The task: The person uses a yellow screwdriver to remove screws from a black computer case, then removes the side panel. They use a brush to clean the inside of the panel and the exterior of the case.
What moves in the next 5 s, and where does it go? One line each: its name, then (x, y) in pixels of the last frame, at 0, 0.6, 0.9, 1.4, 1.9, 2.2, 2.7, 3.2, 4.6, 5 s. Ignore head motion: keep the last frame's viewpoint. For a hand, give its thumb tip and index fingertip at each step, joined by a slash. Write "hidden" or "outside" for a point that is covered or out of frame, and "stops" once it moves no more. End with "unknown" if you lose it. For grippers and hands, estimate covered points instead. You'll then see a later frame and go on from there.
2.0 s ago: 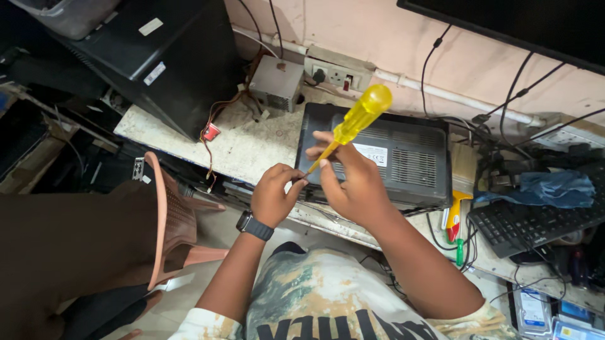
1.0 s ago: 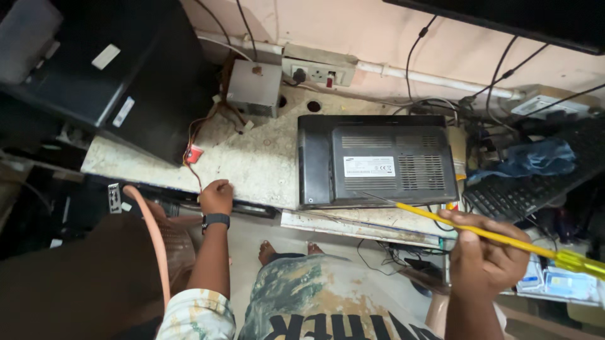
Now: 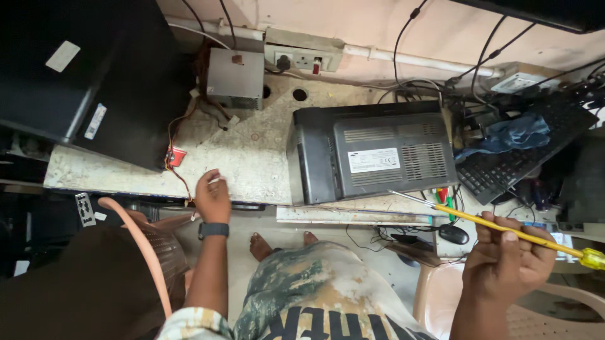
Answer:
long yellow screwdriver: (510, 231) (503, 229) (454, 190) (449, 157) (462, 125) (460, 118) (481, 252) (443, 286) (427, 270) (415, 275)
black vented case with white label: (371, 154) (371, 149) (375, 147) (372, 145) (383, 138) (381, 139) stops
left hand: (222, 178)/(216, 170) (306, 125)/(293, 100) (320, 126)/(309, 101) (320, 152)/(296, 132) (352, 196)/(315, 178) (359, 202)/(318, 186) (385, 253)/(372, 232) (434, 245)/(435, 241) (420, 220)/(418, 223) (398, 171)/(394, 167)
right hand: (509, 233)/(525, 232) (519, 243)/(513, 244) (451, 191)/(449, 179) (434, 163)/(439, 152) (445, 122)/(455, 115) (435, 122)/(450, 111) (469, 260)/(464, 244) (438, 312)/(440, 304) (444, 298)/(418, 294) (430, 309)/(408, 303)

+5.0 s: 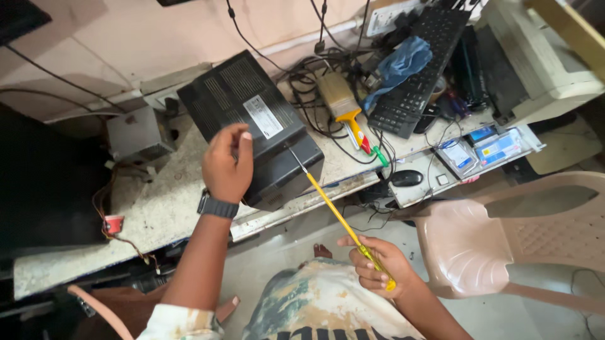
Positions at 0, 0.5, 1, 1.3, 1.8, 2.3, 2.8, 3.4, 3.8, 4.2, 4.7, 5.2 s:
long yellow screwdriver: (338, 217) (330, 219) (330, 215) (328, 214) (330, 214) (333, 213) (336, 213) (336, 207) (334, 211) (333, 211) (334, 198) (330, 199)
left hand: (251, 138)/(251, 137) (269, 136)/(273, 124) (279, 143)/(272, 125) (282, 152)/(274, 125) (287, 153)/(274, 125) (285, 154)/(273, 126) (282, 155)/(277, 129) (282, 154)/(276, 127) (283, 154)/(277, 127) (284, 155)/(278, 127) (287, 155)/(280, 127) (292, 158)/(288, 128)
right hand: (365, 239)/(343, 245) (347, 251)/(330, 247) (346, 245)/(331, 241) (344, 244)/(329, 240) (346, 243)/(330, 239) (354, 238)/(334, 243) (356, 239)/(338, 245) (361, 232)/(342, 239) (354, 234)/(335, 241) (352, 234)/(334, 242) (354, 230)/(346, 233) (345, 233)/(344, 231)

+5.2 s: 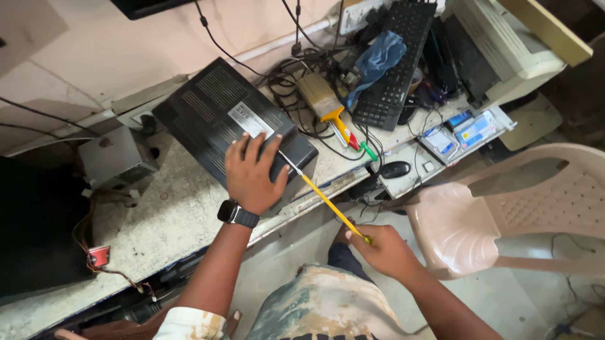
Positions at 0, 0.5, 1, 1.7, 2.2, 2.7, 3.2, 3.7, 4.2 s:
left hand: (285, 167)/(278, 137) (311, 188)/(318, 182) (284, 182)/(243, 153) (288, 184)/(243, 156) (329, 206)/(337, 203) (333, 199)/(339, 199) (333, 199)/(338, 196) (325, 200)/(333, 192) (320, 192)/(323, 188)
right hand: (348, 235)/(347, 233) (382, 222)/(357, 229) (377, 240)/(358, 245) (364, 244)/(368, 226) (370, 242)/(372, 231) (384, 240)/(362, 238) (367, 253)/(370, 234) (381, 249)/(357, 252) (366, 267)/(367, 243)

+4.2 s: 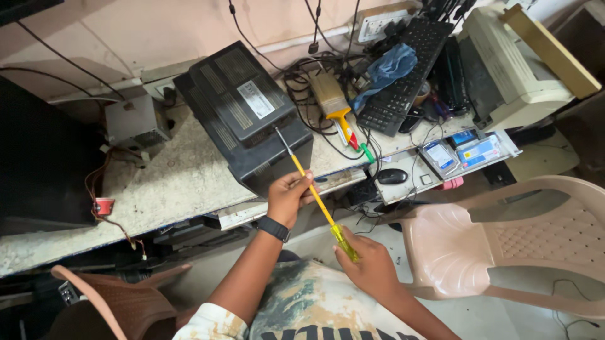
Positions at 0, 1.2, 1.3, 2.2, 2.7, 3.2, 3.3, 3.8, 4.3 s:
long yellow screwdriver: (316, 195) (318, 197) (318, 196) (318, 196) (329, 194) (356, 191) stops
left hand: (308, 177)/(312, 176) (303, 177)/(308, 168) (301, 176)/(307, 168) (309, 176)/(311, 166) (303, 165)/(300, 154) (278, 138)/(281, 132) (278, 138)/(280, 134) (278, 142)/(281, 135) (213, 193)/(209, 192)
right hand: (338, 251)/(343, 230) (351, 238)/(334, 239) (348, 241)/(337, 238) (343, 241)/(341, 229) (353, 240)/(347, 233) (374, 240)/(369, 231) (376, 240)/(371, 232) (374, 239)/(369, 233) (371, 230)/(370, 224)

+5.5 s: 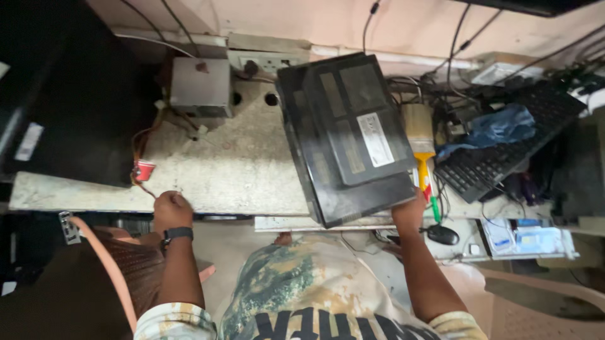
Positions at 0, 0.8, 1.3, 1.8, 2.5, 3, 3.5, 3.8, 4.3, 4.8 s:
black vented case with white label: (347, 140) (340, 145) (336, 140) (339, 139) (341, 147) (322, 153) (326, 146) (330, 146) (330, 146) (319, 145)
left hand: (178, 196)/(177, 195) (213, 194)/(209, 189) (295, 207)/(284, 182) (339, 226)/(335, 187) (301, 229)/(306, 189) (236, 184)/(222, 162) (308, 224)/(252, 167) (308, 220)/(258, 162) (290, 207)/(247, 145) (294, 174)/(264, 145)
right hand: (398, 191)/(406, 182) (411, 189)/(422, 182) (337, 188)/(404, 132) (343, 180)/(401, 129) (328, 204)/(392, 155) (392, 161)/(405, 140) (400, 146)/(414, 133) (409, 149)/(423, 139) (407, 162)/(424, 155) (384, 181)/(402, 164)

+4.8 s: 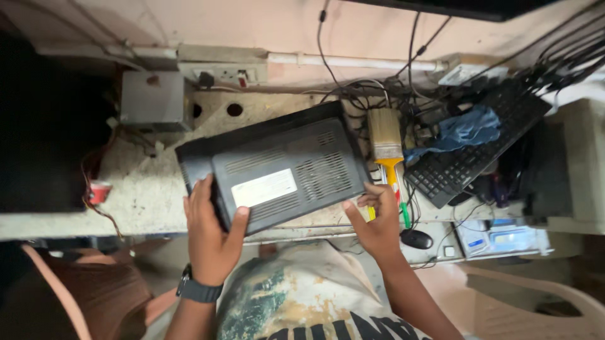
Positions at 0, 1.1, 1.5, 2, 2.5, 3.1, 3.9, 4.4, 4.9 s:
black vented case with white label: (274, 170) (307, 169) (299, 172) (274, 181) (276, 183) (275, 180) (273, 184) (271, 182) (270, 179)
left hand: (244, 209)/(209, 178) (240, 202)/(218, 188) (223, 211)/(212, 205) (215, 213)/(205, 203) (237, 226)/(211, 200) (259, 240)/(210, 197) (264, 244)/(213, 189) (263, 241)/(212, 189) (248, 244)/(202, 164)
right hand: (346, 204)/(365, 185) (365, 204)/(365, 188) (358, 207)/(359, 175) (341, 203)/(347, 196) (341, 199)/(356, 200) (348, 189)/(360, 197) (352, 126)/(335, 136) (347, 116)/(336, 136) (338, 216)/(349, 140)

